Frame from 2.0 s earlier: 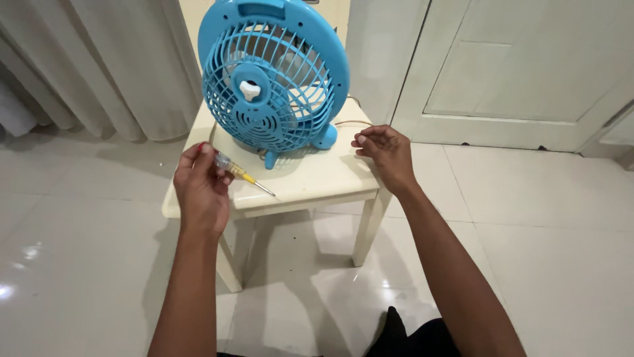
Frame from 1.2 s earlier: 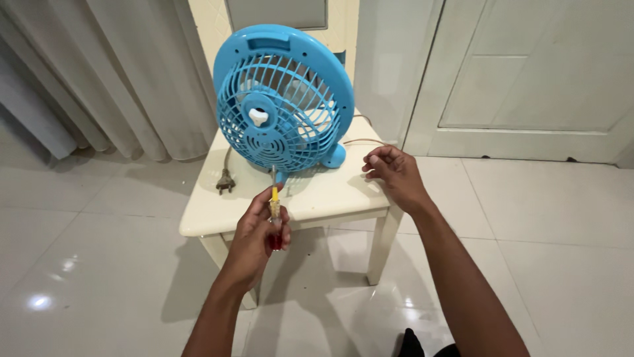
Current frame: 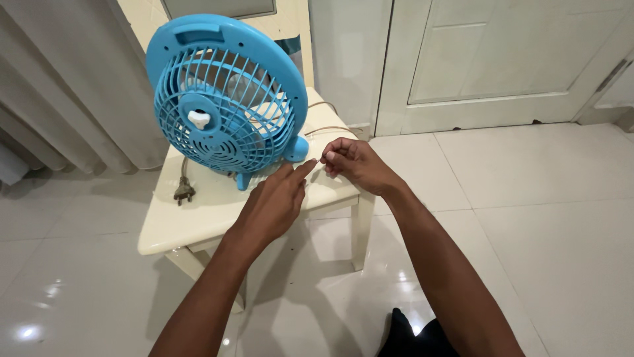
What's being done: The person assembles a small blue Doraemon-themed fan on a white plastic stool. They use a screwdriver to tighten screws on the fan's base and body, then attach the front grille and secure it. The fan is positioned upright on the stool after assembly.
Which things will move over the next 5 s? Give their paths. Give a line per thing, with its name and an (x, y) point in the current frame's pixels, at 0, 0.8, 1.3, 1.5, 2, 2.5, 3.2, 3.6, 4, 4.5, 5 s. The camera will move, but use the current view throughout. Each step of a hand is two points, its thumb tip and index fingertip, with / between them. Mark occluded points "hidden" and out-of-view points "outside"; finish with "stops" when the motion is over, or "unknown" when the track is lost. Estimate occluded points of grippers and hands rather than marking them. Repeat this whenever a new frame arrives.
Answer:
left hand: (302, 187)/(313, 160) (301, 189)/(314, 164) (296, 192)/(314, 166) (293, 194)/(313, 166) (304, 193)/(314, 158) (302, 196)/(308, 164) (240, 209)/(248, 183) (251, 203)/(260, 179) (276, 192)/(280, 168) stops
right hand: (328, 154)/(326, 158) (325, 158)/(324, 162) (324, 158)/(323, 162) (324, 159)/(323, 163) (324, 160)/(321, 162) (323, 157)/(317, 156) (296, 164)/(297, 132) (296, 168)/(302, 136) stops

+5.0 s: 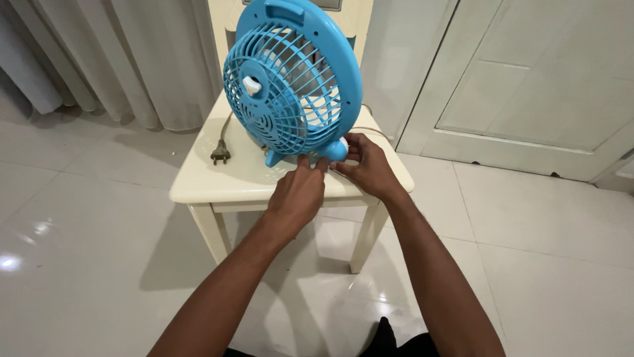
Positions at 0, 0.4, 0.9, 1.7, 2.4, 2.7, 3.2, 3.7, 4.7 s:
left hand: (315, 179)/(321, 160) (315, 176)/(318, 164) (314, 176)/(320, 159) (308, 164)/(307, 176) (312, 167)/(307, 167) (308, 169)/(306, 172) (315, 171)/(307, 172) (319, 177)/(311, 169) (321, 182)/(316, 171)

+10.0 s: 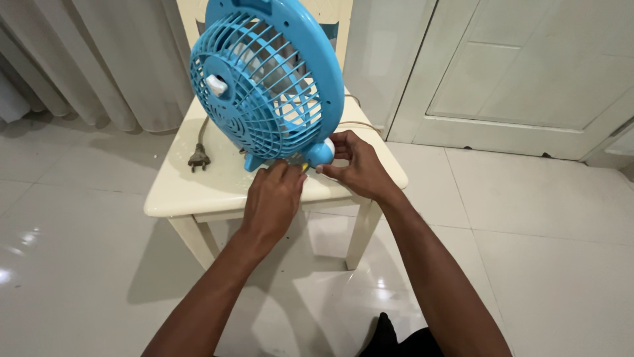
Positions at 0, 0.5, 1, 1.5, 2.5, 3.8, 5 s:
blue Doraemon fan: (268, 80) (269, 79) (271, 79) (270, 82) (283, 80) (264, 76) (260, 75)
red and yellow screwdriver: (304, 169) (304, 165) (282, 140) (247, 97) (246, 26) (173, 61) (184, 141)
left hand: (303, 179)/(299, 174) (298, 180)/(297, 174) (288, 184)/(291, 174) (254, 113)/(249, 91) (286, 57)/(249, 14) (195, 57)/(173, 36) (193, 155)/(183, 142)
right hand: (318, 170)/(326, 141) (317, 170)/(325, 142) (316, 169)/(325, 133) (302, 176)/(315, 143) (308, 166)/(322, 148) (311, 152)/(324, 124) (332, 150)/(329, 130)

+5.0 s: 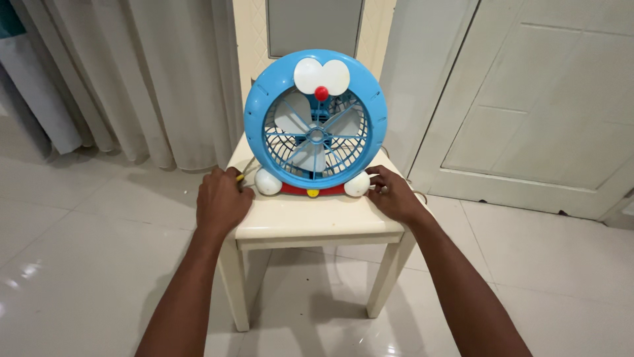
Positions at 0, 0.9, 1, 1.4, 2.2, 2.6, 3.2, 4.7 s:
red and yellow screwdriver: (239, 178) (249, 185) (250, 186) (225, 178) hidden hidden (79, 187) (236, 88)
power plug with cord: hidden hidden hidden hidden hidden hidden (119, 97) (250, 89)
left hand: (246, 191)/(237, 179) (260, 192)/(255, 160) (259, 192)/(254, 159) (232, 178)/(219, 167) (109, 235)/(110, 220) (64, 245)/(68, 227) outside/(14, 149) (258, 94)/(256, 95)
right hand: (367, 192)/(365, 174) (374, 180)/(364, 174) (378, 177)/(367, 172) (389, 182)/(390, 181) (417, 195)/(422, 188) (404, 198)/(412, 183) (271, 280)/(258, 248) (376, 174)/(370, 159)

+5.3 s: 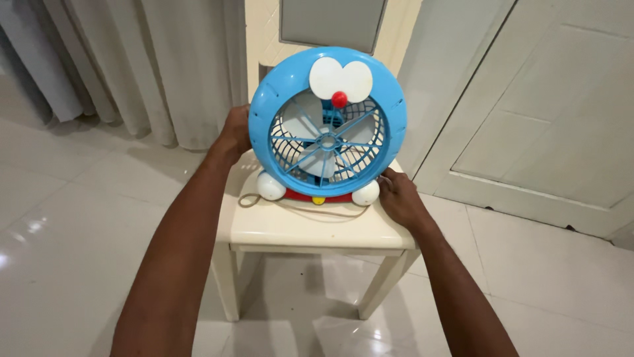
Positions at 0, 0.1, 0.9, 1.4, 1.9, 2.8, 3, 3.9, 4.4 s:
red and yellow screwdriver: (224, 110) (221, 117) (202, 170) (257, 194) (314, 217) stops
power plug with cord: (243, 118) (241, 126) (231, 181) (231, 181) (231, 181) hidden hidden hidden hidden
left hand: (271, 119)/(272, 119) (269, 135)/(267, 133) (207, 181)/(209, 163) (242, 198)/(249, 176) (296, 214)/(304, 204) (268, 188)/(248, 169) (270, 193)/(255, 175) (282, 198)/(264, 174) (268, 190)/(255, 167)
right hand: (380, 180)/(373, 171) (380, 182)/(373, 173) (380, 189)/(377, 171) (378, 185)/(376, 171) (377, 188)/(375, 173) (358, 201)/(367, 174) (360, 197)/(366, 172) (366, 191)/(367, 169) (363, 199)/(366, 176)

